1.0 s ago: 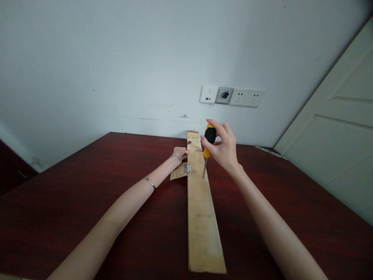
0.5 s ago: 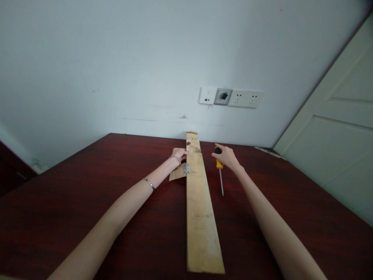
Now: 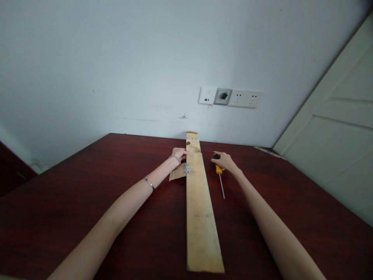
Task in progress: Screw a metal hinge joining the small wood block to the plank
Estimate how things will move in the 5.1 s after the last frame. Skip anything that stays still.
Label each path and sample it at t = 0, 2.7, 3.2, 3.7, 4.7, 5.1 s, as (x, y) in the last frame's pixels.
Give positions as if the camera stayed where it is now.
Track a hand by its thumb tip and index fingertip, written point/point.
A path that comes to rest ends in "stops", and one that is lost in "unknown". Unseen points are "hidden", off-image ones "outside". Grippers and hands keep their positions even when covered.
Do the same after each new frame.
long wooden plank: hidden (199, 193) (196, 187) (195, 185) (198, 190) (197, 192)
right hand: (212, 160)/(214, 152) (195, 163)/(203, 144) (183, 209)/(200, 184) (185, 202)/(197, 192) (195, 144)/(198, 143) (196, 151)/(196, 153)

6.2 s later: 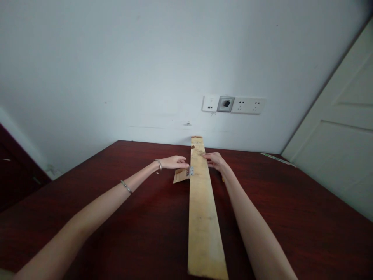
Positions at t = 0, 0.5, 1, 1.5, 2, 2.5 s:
small hinged wood block: (181, 175) (182, 175) (181, 168) (198, 164) (197, 173) (188, 164)
left hand: (188, 167)/(188, 162) (177, 188)/(182, 171) (173, 172)/(180, 161) (200, 174)/(208, 158) (204, 182)/(214, 163) (190, 173)/(199, 149)

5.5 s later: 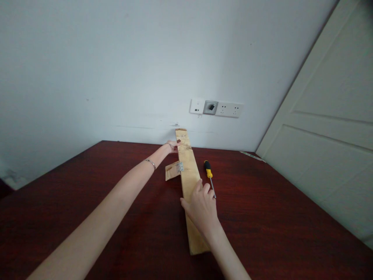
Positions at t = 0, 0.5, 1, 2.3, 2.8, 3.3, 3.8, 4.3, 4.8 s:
yellow and black screwdriver: (209, 174) (209, 174) (209, 174) (209, 174) (209, 174) (209, 174) (209, 174) (209, 171) (230, 155)
long wooden plank: (191, 181) (200, 173) (235, 166) (301, 178) (287, 181) (282, 181) (251, 187) stops
small hinged wood block: (173, 170) (176, 166) (191, 178) (251, 187) (243, 187) stops
left hand: (183, 145)/(183, 143) (183, 143)/(182, 142) (176, 148)/(189, 146) (253, 162)/(257, 164) (248, 165)/(251, 168) (244, 165)/(254, 167) (216, 146)/(218, 142) (184, 151)/(186, 150) (163, 155)/(165, 154)
right hand: (184, 198)/(200, 181) (199, 189)/(206, 178) (231, 196)/(227, 173) (291, 219)/(298, 208) (279, 219)/(285, 211) (278, 222)/(284, 211) (246, 189)/(246, 182) (207, 173)/(210, 171) (227, 157)/(229, 157)

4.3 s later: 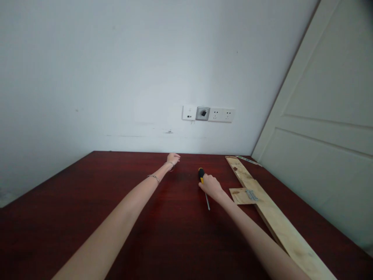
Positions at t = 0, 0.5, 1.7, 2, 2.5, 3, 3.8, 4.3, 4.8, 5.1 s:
yellow and black screwdriver: (203, 181) (224, 163) (257, 175) stops
left hand: (179, 159)/(181, 158) (157, 164)/(159, 163) (152, 168)/(156, 166) (152, 169)/(157, 167) (152, 169)/(158, 168) (153, 170)/(158, 168) (153, 170)/(158, 168) (153, 169)/(158, 168) (163, 158)/(165, 155) (190, 161)/(193, 159)
right hand: (202, 182)/(205, 180) (222, 164)/(224, 164) (254, 175)/(258, 173) (254, 174)/(260, 173) (226, 157)/(229, 159) (192, 173)/(194, 178) (192, 176)/(194, 180) (194, 173)/(196, 177) (260, 202)/(265, 191) (271, 228)/(281, 213)

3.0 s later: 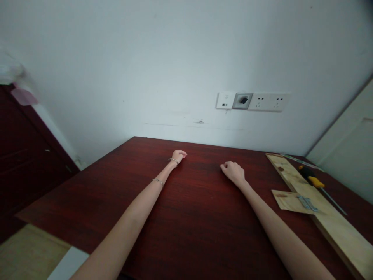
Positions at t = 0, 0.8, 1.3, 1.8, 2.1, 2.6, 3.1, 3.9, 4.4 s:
long wooden plank: (326, 215) (326, 215) (326, 215) (326, 215) (326, 215) hidden hidden (293, 211) (226, 194)
small hinged wood block: (289, 201) (289, 201) (289, 201) (289, 201) (289, 201) (289, 201) (292, 197) (226, 178) (199, 177)
left hand: (182, 156)/(187, 155) (182, 156)/(187, 155) (182, 156)/(187, 155) (192, 146)/(195, 144) (222, 152)/(225, 150) (253, 166)/(260, 168) (254, 161)/(255, 162) unknown
right hand: (223, 165)/(225, 170) (223, 168)/(224, 172) (226, 164)/(228, 169) (323, 212)/(332, 200) (338, 248)/(358, 234) (344, 250)/(351, 244) (350, 248)/(361, 235) (256, 212)/(266, 197) (216, 208)/(225, 194)

